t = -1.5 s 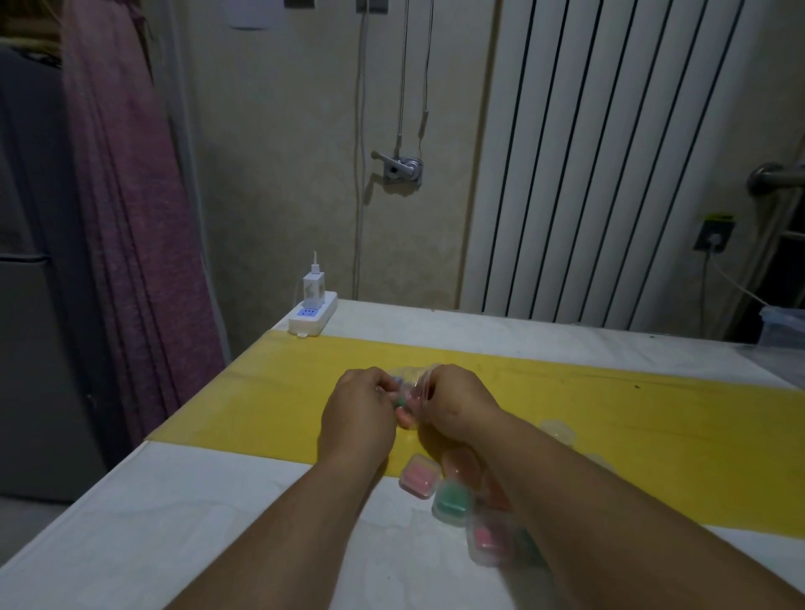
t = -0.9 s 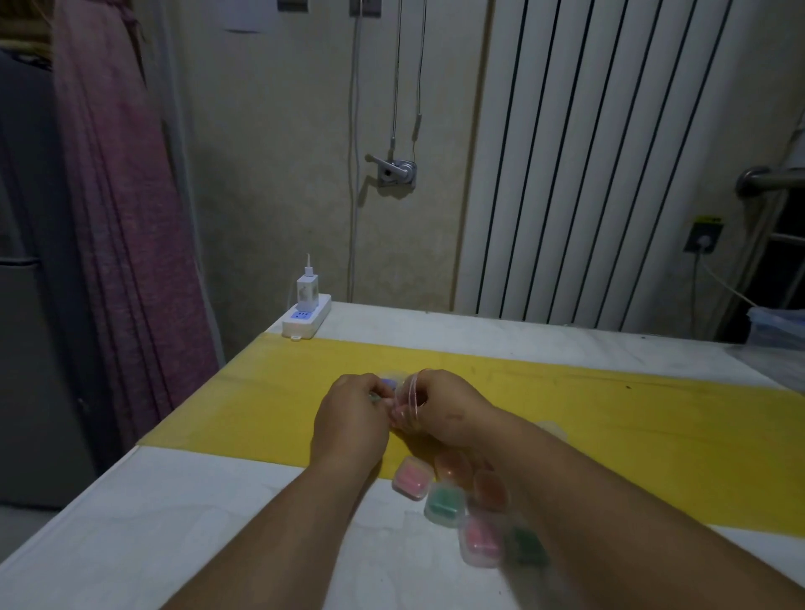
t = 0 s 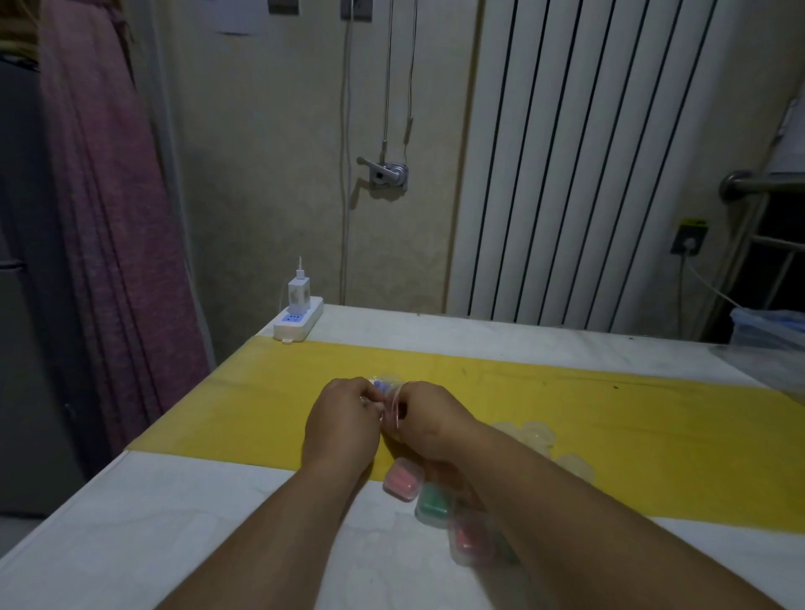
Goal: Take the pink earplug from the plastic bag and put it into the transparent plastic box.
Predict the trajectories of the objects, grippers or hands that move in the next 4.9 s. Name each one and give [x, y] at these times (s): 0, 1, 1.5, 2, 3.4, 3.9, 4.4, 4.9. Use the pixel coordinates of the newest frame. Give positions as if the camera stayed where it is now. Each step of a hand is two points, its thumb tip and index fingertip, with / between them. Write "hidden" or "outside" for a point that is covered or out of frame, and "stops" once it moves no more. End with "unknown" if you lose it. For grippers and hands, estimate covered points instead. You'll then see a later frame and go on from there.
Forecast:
clear plastic bag of earplugs: [386, 397] [387, 401] [392, 401] [400, 406] [406, 418] stops
pink earplug: hidden hidden hidden [442, 376] [463, 403] [474, 415] [480, 421] [508, 416]
pink earplug: hidden hidden hidden hidden hidden [481, 439] [479, 434] [509, 428]
left hand: [370, 398]/[382, 399] [370, 400]/[381, 400] [363, 400]/[379, 400] [361, 404]/[376, 399] [463, 411]/[452, 419] [481, 415]/[470, 415] [478, 421]/[476, 418] [503, 459]/[502, 464]
right hand: [379, 411]/[388, 425] [380, 414]/[382, 425] [395, 415]/[396, 432] [439, 378]/[429, 373] [479, 450]/[487, 456] [479, 440]/[487, 423] [482, 431]/[482, 408] [502, 412]/[510, 415]

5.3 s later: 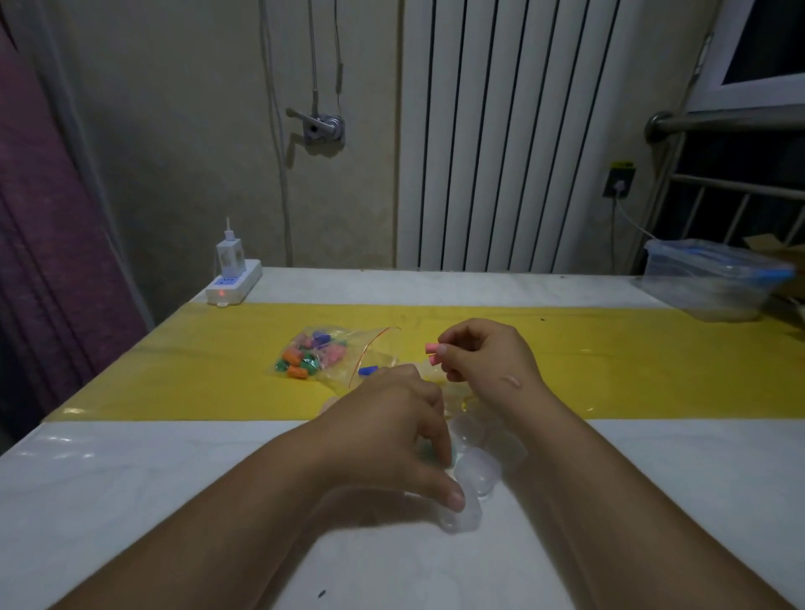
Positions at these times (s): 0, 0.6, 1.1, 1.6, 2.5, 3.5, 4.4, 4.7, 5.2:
pink earplug: [434, 348] [426, 349] [419, 354] [406, 364] hidden hidden hidden [417, 353] [394, 346]
pink earplug: [435, 360] [427, 360] hidden hidden hidden hidden hidden hidden [395, 359]
small transparent plastic box: [459, 509] [406, 374] [391, 357] [390, 347] [383, 348] [387, 348] [391, 359] [378, 356] [371, 358]
left hand: [470, 497]/[453, 457] [408, 383]/[420, 360] [389, 371]/[387, 331] [381, 357]/[391, 330] [391, 349]/[397, 327] [395, 358]/[387, 340] [374, 362]/[395, 344] [387, 369]/[389, 336] [390, 368]/[391, 337]
right hand: [429, 343]/[437, 347] [424, 346]/[425, 343] [419, 353]/[420, 341] [412, 357]/[402, 357] [402, 361]/[395, 362] [397, 354]/[390, 360] [414, 355]/[409, 358] [418, 348]/[417, 346] [396, 349]/[397, 347]

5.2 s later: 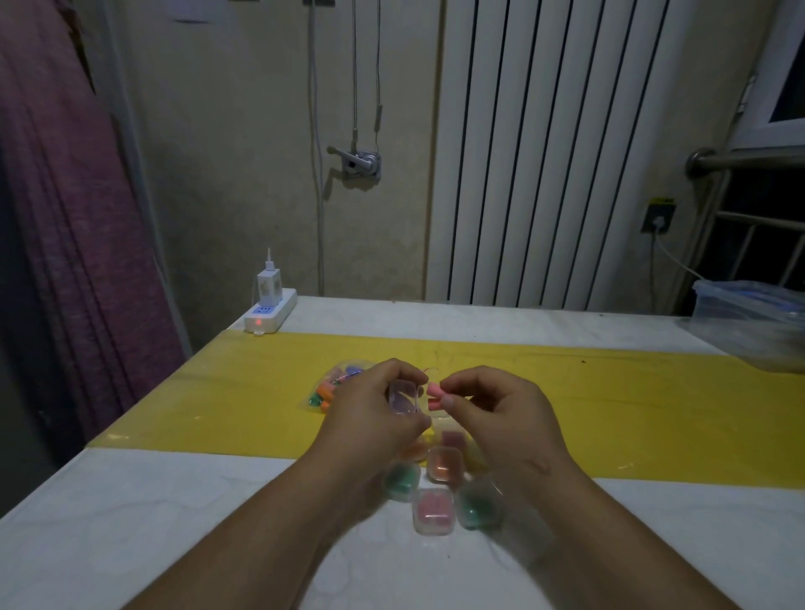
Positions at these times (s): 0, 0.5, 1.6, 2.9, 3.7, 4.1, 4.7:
clear plastic bag of earplugs: [333, 385] [333, 385] [333, 385] [374, 395] [356, 385] stops
small transparent plastic box: [406, 397] [412, 395] [438, 391] [415, 452] stops
left hand: [428, 412]/[431, 378] [432, 416]/[430, 381] [443, 398]/[434, 369] [327, 375]/[353, 354] [348, 376]/[355, 377] [350, 382]/[355, 379] [356, 380]/[356, 377]
right hand: [436, 393]/[438, 390] [436, 387]/[434, 381] [447, 377]/[445, 378] [446, 390]/[434, 391] [373, 395]/[365, 402] [359, 395]/[367, 396] [358, 396]/[370, 387]

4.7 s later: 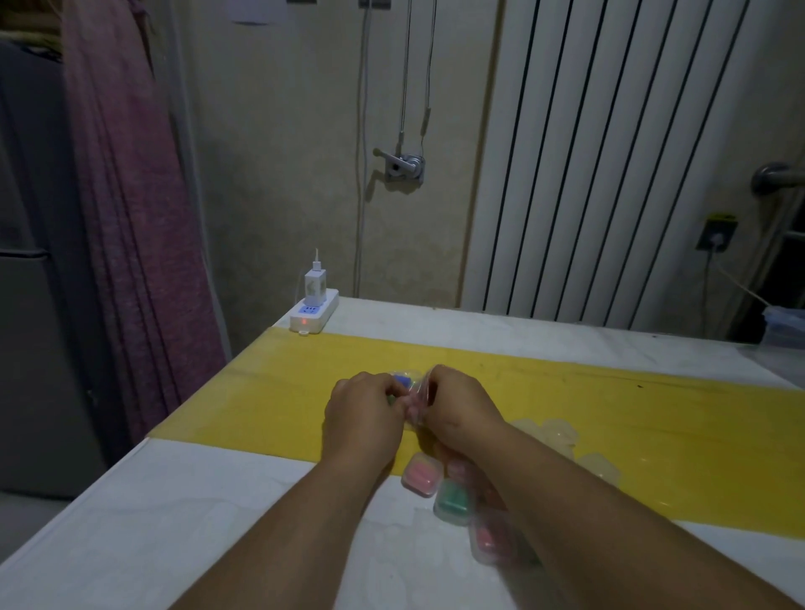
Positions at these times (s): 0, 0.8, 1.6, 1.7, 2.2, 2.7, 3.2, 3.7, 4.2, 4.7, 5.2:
pink earplug: hidden [457, 391] [485, 406] [490, 408] [511, 417] [534, 407] [557, 401] [547, 403] [527, 416] [507, 435] [509, 435]
pink earplug: hidden hidden [519, 423] [519, 426] [507, 437] [535, 420] [556, 415] [548, 419] [529, 429] [511, 446] [512, 446]
left hand: [405, 390]/[405, 387] [404, 394]/[402, 393] [495, 419]/[486, 413] [502, 421]/[486, 418] [527, 423]/[504, 416] [507, 414]/[510, 409] [585, 521]/[588, 504] [568, 518]/[567, 492] [506, 421]/[499, 393] [493, 428]/[483, 397] [493, 430]/[495, 386]
right hand: [407, 407]/[419, 398] [454, 384]/[458, 373] [515, 421]/[517, 416] [516, 422]/[517, 415] [507, 439]/[515, 408] [535, 406]/[538, 406] [555, 397]/[561, 400] [546, 399]/[552, 404] [532, 420]/[531, 417] [520, 435]/[508, 434] [504, 430]/[501, 436]

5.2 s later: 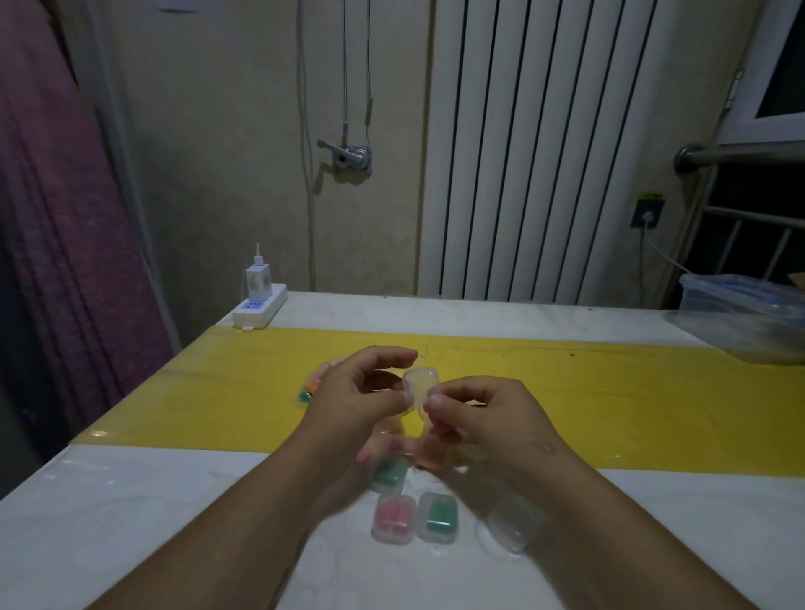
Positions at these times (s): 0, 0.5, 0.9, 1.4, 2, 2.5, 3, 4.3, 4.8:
pink earplug: [434, 405] [437, 405] [439, 405] [429, 409] [432, 412] [441, 405] [425, 387] [425, 396] [436, 385]
pink earplug: [438, 415] [440, 415] [441, 415] hidden hidden hidden [427, 402] [427, 407] [437, 398]
small transparent plastic box: [420, 385] [427, 395] [410, 387] [418, 384] [416, 381] [408, 397] [399, 397] [399, 397] [420, 387]
left hand: [417, 400]/[418, 360] [427, 416]/[427, 379] [422, 410]/[407, 382] [427, 397]/[417, 376] [403, 366]/[407, 353] [421, 417]/[430, 376] [430, 413]/[431, 375] [428, 424]/[429, 381] [386, 369]/[407, 364]
right hand: [429, 399]/[426, 406] [441, 391]/[438, 393] [450, 397]/[434, 401] [428, 400]/[425, 410] [430, 401]/[427, 419] [446, 397]/[437, 404] [430, 393]/[428, 391] [431, 388]/[437, 381] [435, 385]/[441, 375]

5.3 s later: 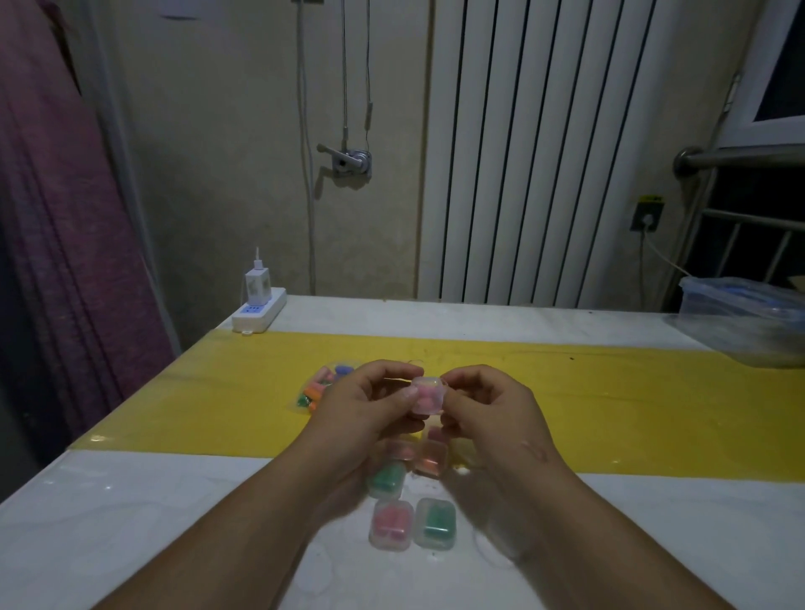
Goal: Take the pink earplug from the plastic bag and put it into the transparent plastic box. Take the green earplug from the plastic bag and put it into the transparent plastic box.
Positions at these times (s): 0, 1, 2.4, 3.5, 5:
clear plastic bag of earplugs: [322, 385] [322, 385] [329, 381] [330, 381] [392, 380]
small transparent plastic box: [426, 396] [434, 481] stops
left hand: [425, 391]/[427, 373] [336, 372]/[362, 355] [305, 381]/[308, 374] [304, 381]/[309, 375] [365, 345]/[376, 334]
right hand: [429, 390]/[437, 387] [433, 473]/[446, 471] [357, 384]/[354, 396] [329, 397]/[338, 401] [435, 403]/[432, 410]

